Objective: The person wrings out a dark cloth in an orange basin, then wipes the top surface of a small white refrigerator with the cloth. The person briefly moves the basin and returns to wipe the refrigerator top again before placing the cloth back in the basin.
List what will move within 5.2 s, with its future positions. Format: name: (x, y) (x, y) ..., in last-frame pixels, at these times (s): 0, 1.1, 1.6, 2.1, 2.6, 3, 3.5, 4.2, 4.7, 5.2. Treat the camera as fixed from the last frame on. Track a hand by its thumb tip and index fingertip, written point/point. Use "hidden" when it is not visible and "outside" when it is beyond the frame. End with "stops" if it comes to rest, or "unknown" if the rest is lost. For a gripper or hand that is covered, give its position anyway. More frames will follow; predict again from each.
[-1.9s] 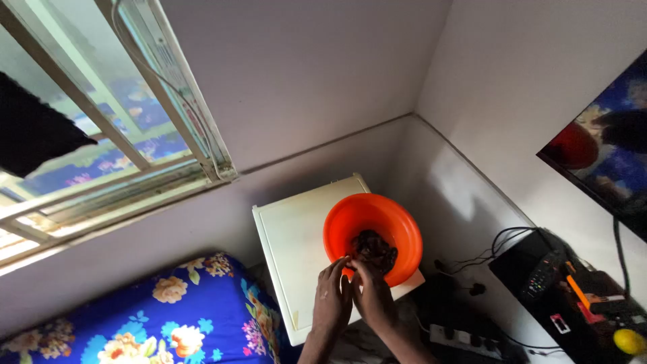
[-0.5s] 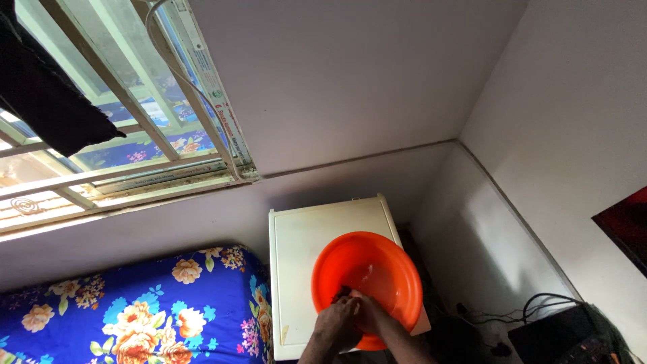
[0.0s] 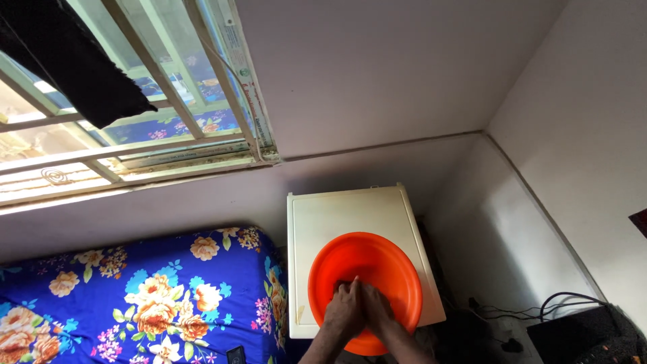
dark patterned cloth: (346, 287) (355, 282) (360, 297) (370, 283) (373, 275) (364, 275) (361, 278) (355, 278) (360, 280) (362, 285)
left hand: (360, 315)/(354, 277) (359, 311)/(353, 285) (353, 276)/(360, 280) (363, 263)/(372, 267) (383, 289)/(377, 262) (381, 283)/(376, 266) (378, 285)/(367, 273) (371, 291)/(370, 286) (368, 297)/(367, 292) (368, 297)/(362, 292)
right hand: (356, 300)/(357, 287) (366, 298)/(361, 289) (359, 283)/(355, 292) (374, 264)/(365, 272) (383, 266)/(369, 261) (365, 256)/(352, 261) (361, 262)/(356, 268) (348, 262)/(353, 279) (372, 242)/(365, 270) (377, 247)/(370, 270)

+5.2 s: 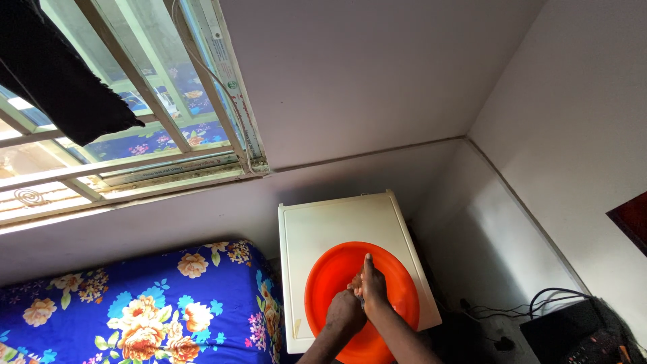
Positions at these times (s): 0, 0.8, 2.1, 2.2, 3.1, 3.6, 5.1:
orange plastic basin: (362, 302) (362, 302) (362, 302) (362, 302) (357, 299) (356, 298) (319, 246)
dark patterned cloth: (359, 294) (358, 296) (363, 290) (363, 290) (348, 286) (345, 286) (358, 247)
left hand: (365, 306)/(359, 301) (370, 315)/(366, 312) (362, 308)/(363, 305) (361, 309)/(362, 307) (347, 302)/(338, 285) (339, 301)/(331, 282) (361, 257)/(349, 242)
right hand: (371, 255)/(366, 278) (355, 255)/(361, 282) (375, 249)/(372, 272) (374, 250)/(371, 272) (376, 268)/(381, 264) (380, 271)/(379, 261) (367, 236)/(359, 247)

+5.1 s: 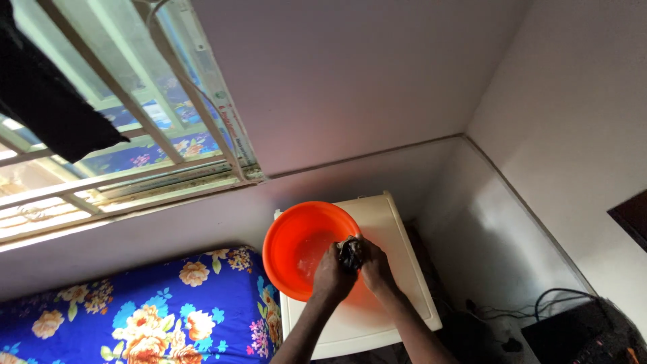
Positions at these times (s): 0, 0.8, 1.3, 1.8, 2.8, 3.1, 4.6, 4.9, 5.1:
orange plastic basin: (311, 251) (313, 226) (313, 226) (313, 226) (313, 226) (313, 226) (363, 328) outside outside
dark patterned cloth: (351, 254) (413, 244) (411, 232) (388, 201) (391, 202) (392, 195) (366, 265) stops
left hand: (353, 265)/(341, 249) (419, 280)/(406, 247) (394, 277)/(389, 247) (384, 236)/(379, 211) (395, 261)/(374, 217) (397, 255)/(376, 215) outside outside outside
right hand: (360, 242)/(352, 253) (411, 251)/(411, 238) (399, 256)/(403, 230) (388, 217)/(384, 197) (384, 219)/(387, 200) (382, 210)/(387, 194) outside outside outside

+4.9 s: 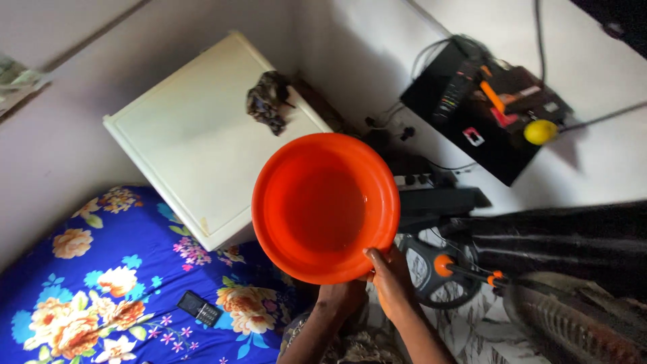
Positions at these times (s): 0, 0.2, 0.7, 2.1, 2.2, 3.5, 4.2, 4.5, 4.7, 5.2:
orange plastic basin: (326, 207) (339, 228) (366, 271) (382, 293) (389, 288) (433, 224) (434, 217) stops
left hand: (362, 275)/(368, 260) (370, 291)/(373, 279) (378, 341)/(385, 320) (352, 350)/(357, 326) (359, 343)/(362, 320) (399, 263)/(399, 243) (396, 265)/(395, 246) (400, 265)/(398, 246) (400, 265)/(399, 245) (398, 266)/(394, 244)
right hand: (368, 247)/(366, 235) (378, 267)/(373, 257) (392, 315)/(390, 306) (380, 331)/(384, 319) (385, 326)/(390, 314) (418, 254)/(428, 248) (427, 249)/(419, 243) (429, 249)/(422, 245) (433, 251)/(427, 249) (430, 251)/(422, 251)

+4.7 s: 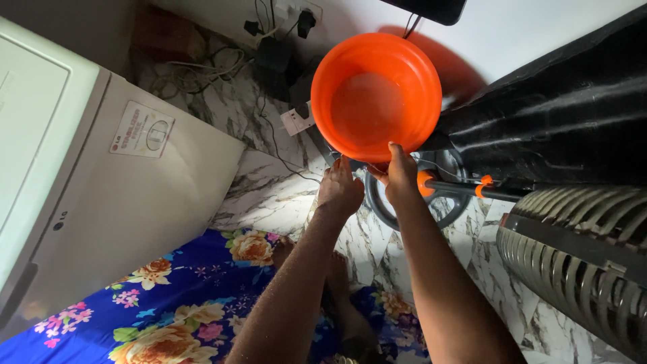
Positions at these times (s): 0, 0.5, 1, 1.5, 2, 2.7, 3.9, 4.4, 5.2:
orange plastic basin: (376, 98) (375, 96) (381, 99) (382, 98) (386, 95) outside stops
left hand: (356, 181)/(345, 156) (355, 184)/(339, 159) (346, 198)/(329, 174) (363, 182)/(347, 152) (366, 176)/(350, 147) (304, 179)/(279, 152) outside outside outside
right hand: (393, 143)/(387, 145) (390, 145)/(382, 150) (401, 146)/(397, 142) (398, 145)/(387, 144) (396, 145)/(387, 155) (329, 170)/(321, 167) outside outside outside

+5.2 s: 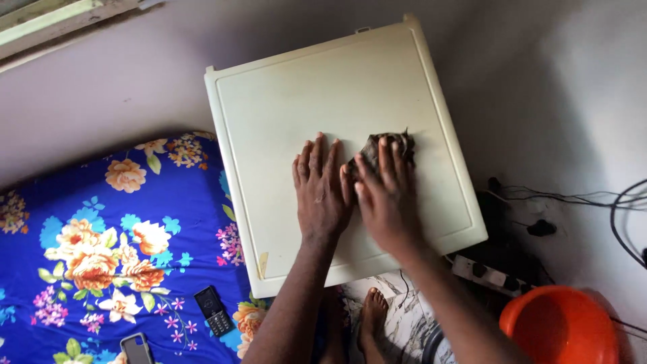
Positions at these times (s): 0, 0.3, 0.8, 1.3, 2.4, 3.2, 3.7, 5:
dark patterned cloth: (385, 155) (364, 114) (355, 186) (335, 140) (321, 108) (409, 112) (380, 51) (279, 270)
left hand: (344, 166)/(331, 141) (332, 165)/(322, 136) (312, 168)/(303, 131) (307, 196)/(293, 163) (311, 192)/(286, 162) (358, 177)/(318, 149) (353, 171)/(314, 144) (274, 205)/(277, 185)
right hand: (359, 186)/(360, 153) (340, 143)/(336, 110) (334, 228)/(339, 185) (312, 165)/(308, 130) (300, 132)/(307, 93) (392, 125)/(419, 88) (362, 64)/(378, 28) (259, 298)/(251, 266)

